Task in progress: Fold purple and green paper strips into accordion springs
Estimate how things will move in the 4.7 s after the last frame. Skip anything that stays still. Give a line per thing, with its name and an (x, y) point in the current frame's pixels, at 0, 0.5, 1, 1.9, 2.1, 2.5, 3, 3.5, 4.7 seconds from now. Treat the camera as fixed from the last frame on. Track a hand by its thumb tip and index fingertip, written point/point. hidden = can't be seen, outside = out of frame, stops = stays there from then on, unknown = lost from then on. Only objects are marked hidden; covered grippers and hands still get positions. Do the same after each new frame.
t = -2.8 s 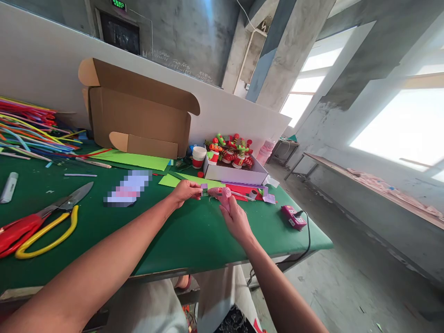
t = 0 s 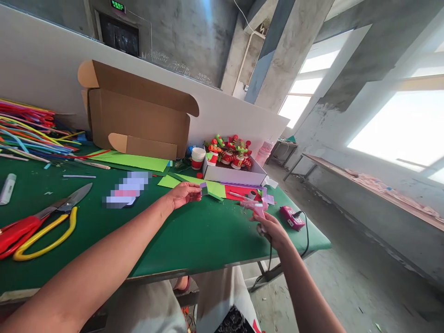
pink hot glue gun: (257, 208) (268, 217) stops
purple and green paper accordion spring: (203, 188) (201, 186) (203, 190) (205, 194) stops
left hand: (202, 190)/(201, 187) (204, 188)/(200, 187) (206, 191)/(201, 189) (206, 193)/(206, 192) (205, 193)/(207, 194) (205, 195)/(208, 196) (205, 189)/(206, 190) (211, 189)/(204, 196) (209, 191)/(201, 197)
right hand: (251, 214)/(253, 216) (236, 193)/(237, 199) (205, 187)/(203, 194) (206, 189)/(203, 194) (206, 190)/(205, 194) (207, 189)/(206, 194) (206, 190)/(206, 193) (207, 190)/(206, 190) (205, 193)/(207, 197)

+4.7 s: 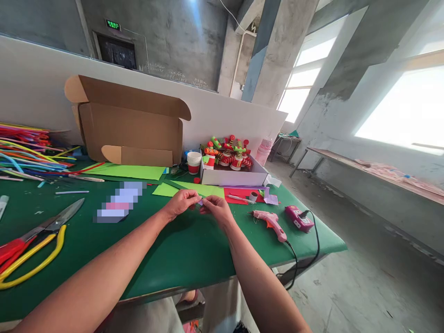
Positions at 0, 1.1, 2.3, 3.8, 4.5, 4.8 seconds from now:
left hand: (204, 197)/(197, 204) (208, 195)/(200, 205) (204, 208)/(208, 200) (206, 212)/(203, 208) (197, 186)/(198, 184) (200, 191)/(196, 193)
right hand: (199, 199)/(203, 203) (203, 196)/(205, 200) (203, 198)/(207, 203) (207, 190)/(194, 202) (201, 198)/(203, 191) (200, 202)/(200, 192)

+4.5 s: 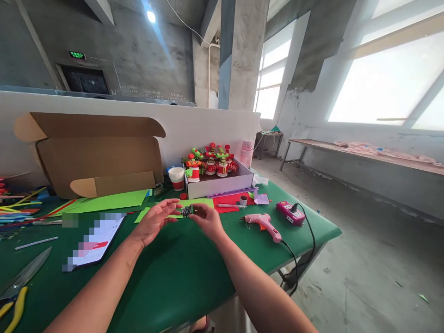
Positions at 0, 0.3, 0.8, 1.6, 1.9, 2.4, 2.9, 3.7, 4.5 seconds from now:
purple and green paper accordion spring: (187, 211) (185, 214) (187, 210) (186, 209) (187, 210) (187, 210) (179, 225) (183, 223) (183, 222)
left hand: (179, 204)/(182, 200) (182, 208)/(181, 211) (189, 213)/(184, 206) (181, 208)/(179, 205) (181, 209)/(179, 205) (181, 209)/(178, 205) (181, 216)/(175, 215) (183, 229)/(178, 222) (181, 227)/(176, 223)
right hand: (187, 215)/(189, 207) (186, 219)/(185, 208) (192, 207)/(189, 212) (192, 211)/(193, 204) (193, 211)/(193, 203) (193, 210)/(193, 202) (200, 202)/(199, 205) (185, 228)/(181, 217) (189, 225)/(184, 218)

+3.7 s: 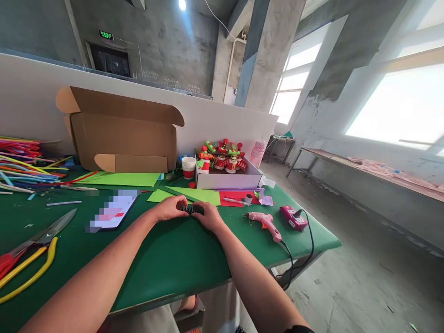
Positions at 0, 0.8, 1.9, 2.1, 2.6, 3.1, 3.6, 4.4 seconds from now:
left hand: (190, 214)/(186, 208) (188, 213)/(183, 208) (186, 193)/(178, 198) (190, 206)/(184, 203) (187, 211)/(181, 207) (188, 210)/(180, 208) (185, 193)/(178, 198) (180, 201)/(183, 201)
right hand: (191, 214)/(189, 204) (195, 213)/(191, 205) (199, 200)/(198, 200) (189, 214)/(192, 201) (199, 210)/(194, 203) (201, 210)/(196, 204) (205, 205)/(201, 194) (193, 213)/(186, 203)

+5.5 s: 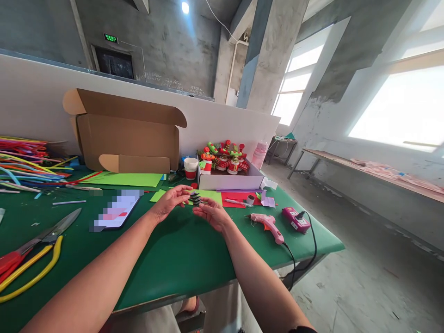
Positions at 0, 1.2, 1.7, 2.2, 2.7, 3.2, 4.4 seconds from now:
left hand: (191, 194)/(193, 189) (187, 196)/(187, 200) (184, 191)/(185, 196) (184, 191)/(185, 196) (188, 192)/(190, 197) (194, 195)/(196, 198) (200, 203)/(194, 204)
right hand: (198, 204)/(200, 199) (198, 206)/(198, 197) (200, 197)/(198, 194) (199, 199)/(198, 198) (203, 195)/(197, 198) (199, 200)/(195, 202) (200, 199)/(203, 202)

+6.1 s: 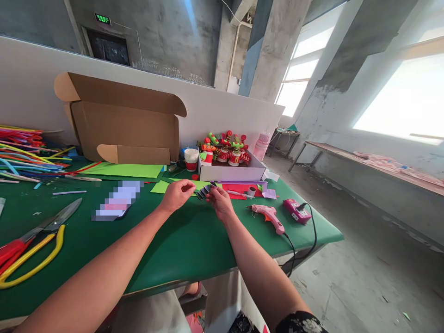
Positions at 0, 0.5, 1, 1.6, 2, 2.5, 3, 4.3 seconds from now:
purple and green paper accordion spring: (205, 191) (206, 190) (205, 190) (200, 187) stops
left hand: (196, 186)/(195, 189) (194, 185)/(192, 189) (204, 196)/(198, 190) (199, 186)/(195, 184) (196, 185)/(194, 184) stops
right hand: (208, 186)/(211, 190) (209, 185)/(213, 189) (207, 185)/(211, 190) (205, 188)/(205, 185) (201, 190)/(203, 185) stops

